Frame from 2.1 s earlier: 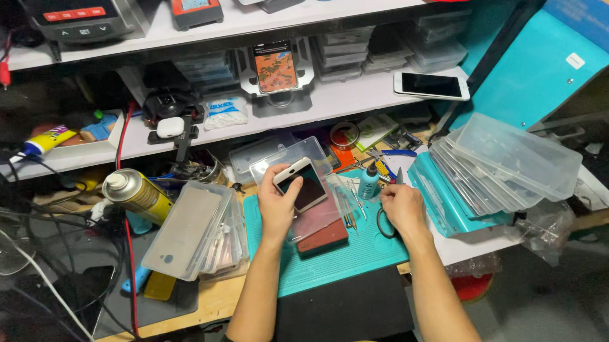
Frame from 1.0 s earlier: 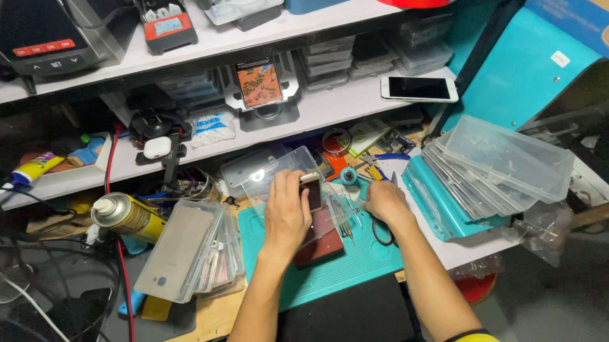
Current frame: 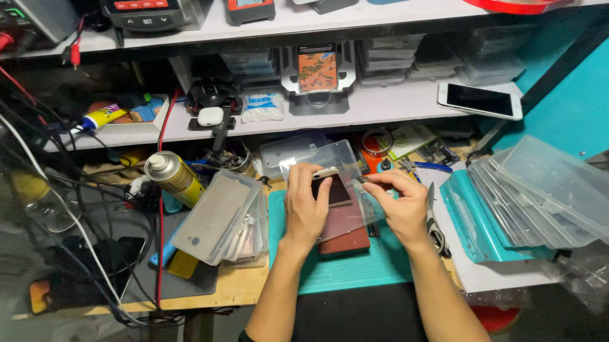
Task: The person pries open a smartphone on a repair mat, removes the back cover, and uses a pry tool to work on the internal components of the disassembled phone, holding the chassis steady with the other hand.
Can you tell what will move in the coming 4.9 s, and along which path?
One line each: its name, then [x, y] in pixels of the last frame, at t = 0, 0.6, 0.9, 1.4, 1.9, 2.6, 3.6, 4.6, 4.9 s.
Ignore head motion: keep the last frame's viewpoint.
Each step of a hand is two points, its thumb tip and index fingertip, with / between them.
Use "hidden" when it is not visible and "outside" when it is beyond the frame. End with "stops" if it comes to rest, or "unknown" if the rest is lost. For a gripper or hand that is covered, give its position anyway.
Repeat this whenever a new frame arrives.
white and gold smartphone: [330, 187] [310, 190] [314, 189] [336, 180] [342, 177] [344, 176] [336, 182] [330, 186] [332, 186]
small thin metal pry blade: [363, 180] [321, 178] [323, 176] [350, 170] [364, 170] [365, 170] [351, 172] [337, 167] [337, 165]
left hand: [328, 179]/[319, 167] [300, 185]/[299, 173] [305, 183]/[304, 172] [340, 175]/[334, 168] [345, 171]/[336, 165] [349, 171]/[339, 165] [359, 188]/[327, 164] [352, 185]/[326, 172] [353, 185]/[328, 170]
right hand: [367, 184]/[369, 176] [326, 182]/[326, 176] [329, 180]/[330, 175] [356, 177]/[357, 170] [370, 176]/[370, 170] [371, 178]/[371, 170] [356, 175]/[356, 171] [342, 177]/[351, 176] [341, 176]/[351, 174]

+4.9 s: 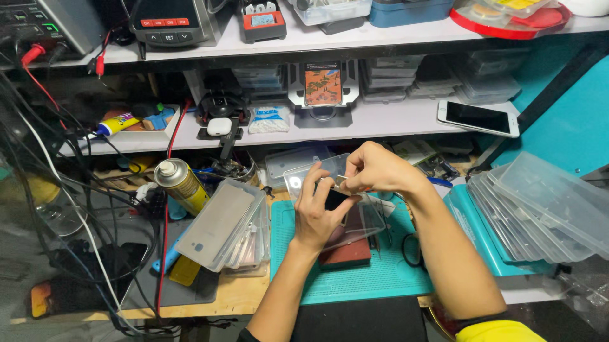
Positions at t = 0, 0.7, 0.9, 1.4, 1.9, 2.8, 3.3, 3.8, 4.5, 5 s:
white and gold smartphone: [336, 198] [321, 197] [311, 195] [308, 199] [307, 204] [319, 205] [323, 208] [330, 213] [322, 212] [324, 214]
small thin metal pry blade: [342, 178] [344, 178] [318, 181] [307, 183] [311, 187] [323, 189] [328, 189] [331, 188] [331, 195] [332, 195]
left hand: [357, 197]/[333, 181] [325, 180]/[306, 172] [300, 180]/[289, 177] [300, 187]/[290, 187] [300, 189]/[291, 189] [312, 189]/[302, 190] [324, 206]/[308, 185] [326, 208]/[308, 189] [322, 205]/[302, 190] [319, 206]/[298, 189]
right hand: [346, 188]/[355, 187] [346, 181]/[347, 180] [323, 186]/[326, 183] [316, 191]/[317, 186] [318, 196]/[318, 191] [328, 194]/[329, 191] [332, 193]/[333, 190] [334, 194]/[334, 190] [335, 200]/[337, 195] [335, 200]/[335, 198]

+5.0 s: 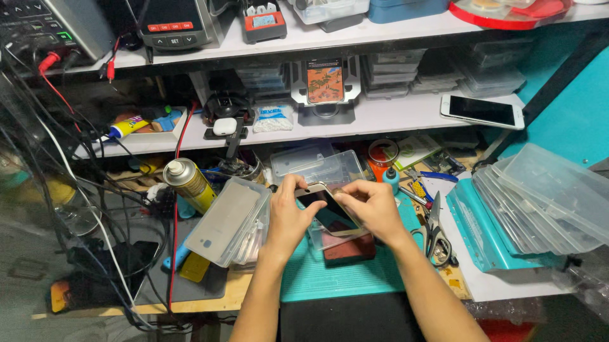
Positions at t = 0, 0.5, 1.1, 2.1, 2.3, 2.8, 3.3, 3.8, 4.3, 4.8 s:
white and gold smartphone: [329, 211] [327, 210] [328, 208] [331, 211] [339, 209] [344, 206] [342, 204] [337, 213] stops
small thin metal pry blade: [337, 192] [336, 198] [342, 199] [340, 194] [346, 191] [353, 193] [347, 192] [339, 198] stops
left hand: [324, 203]/[302, 186] [322, 202]/[299, 185] [323, 202]/[303, 187] [337, 223]/[335, 179] [344, 211]/[326, 180] [349, 202]/[327, 177] [342, 197]/[323, 184] [334, 204]/[321, 188] stops
right hand: [339, 197]/[340, 195] [340, 202]/[342, 200] [344, 204]/[347, 199] [347, 198]/[343, 194] [351, 196]/[349, 192] [357, 198]/[355, 195] [351, 197]/[348, 195] [343, 203]/[340, 202] [341, 203]/[339, 203] [341, 198]/[340, 198]

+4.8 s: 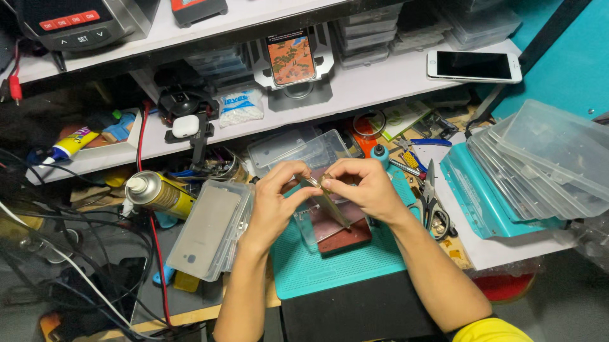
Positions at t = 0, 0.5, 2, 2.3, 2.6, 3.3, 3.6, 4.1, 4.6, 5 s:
white and gold smartphone: [325, 199] [325, 200] [321, 192] [324, 196] [316, 190] [327, 195] [325, 196] [313, 197] [314, 196] [306, 187]
small thin metal pry blade: [323, 179] [323, 181] [324, 177] [324, 177] [323, 179] [332, 181] [328, 183] [334, 207] [373, 181] hidden
left hand: [319, 191]/[308, 175] [311, 187]/[307, 175] [315, 176]/[308, 164] [311, 177]/[304, 167] [313, 174]/[304, 163] [328, 171]/[312, 162] [324, 174]/[309, 162] [300, 176]/[283, 163] [314, 187]/[280, 157] [305, 181]/[265, 154]
right hand: [327, 183]/[326, 183] [330, 188]/[327, 186] [329, 180]/[329, 176] [331, 181]/[330, 182] [328, 185]/[330, 184] [338, 187]/[337, 180] [333, 188]/[335, 186] [336, 214]/[338, 212] [375, 188]/[368, 175] [386, 175]/[390, 161]

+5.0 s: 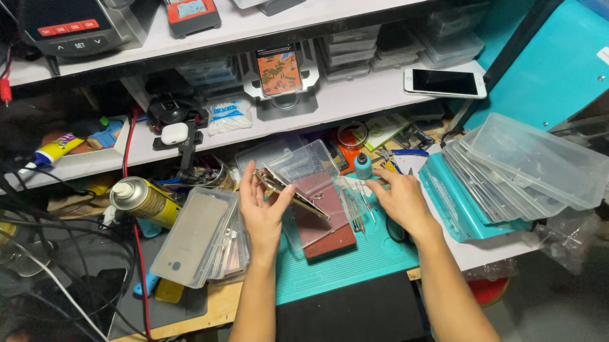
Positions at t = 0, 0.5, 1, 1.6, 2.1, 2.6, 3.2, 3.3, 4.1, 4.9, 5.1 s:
white and gold smartphone: [293, 195] [295, 197] [309, 207] [327, 210] [329, 206] stops
metal tweezers: hidden hidden hidden [357, 209] [368, 196] [377, 182] [343, 190] [344, 191] [344, 188] [338, 191] [339, 192]
left hand: [291, 189]/[253, 162] [321, 195]/[270, 188] [325, 231]/[301, 221] [310, 192]/[290, 169] [306, 183]/[303, 178] [305, 181]/[300, 184] [307, 182]/[304, 184] [307, 183]/[304, 184] [309, 182]/[305, 186] stops
right hand: [369, 183]/[373, 171] [301, 200]/[302, 181] [319, 196]/[316, 183] [321, 153]/[333, 165] [370, 199]/[378, 197] [381, 189]/[382, 183] [347, 194]/[346, 187] [347, 193]/[346, 188] [346, 190]/[345, 186] [344, 196]/[345, 191] [346, 196]/[347, 192]

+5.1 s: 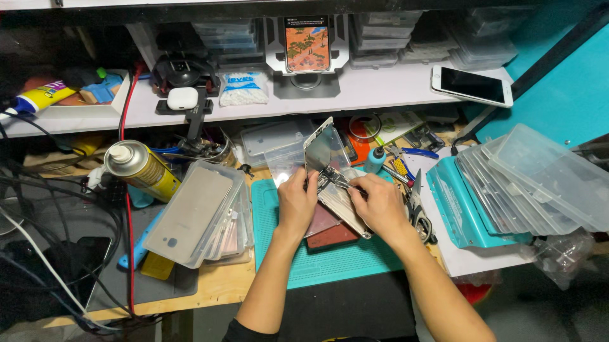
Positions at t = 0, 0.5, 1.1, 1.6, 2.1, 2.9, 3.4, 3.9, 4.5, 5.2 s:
metal tweezers: [344, 183] [345, 183] [347, 180] [353, 193] [351, 185] [346, 186] [348, 184] stops

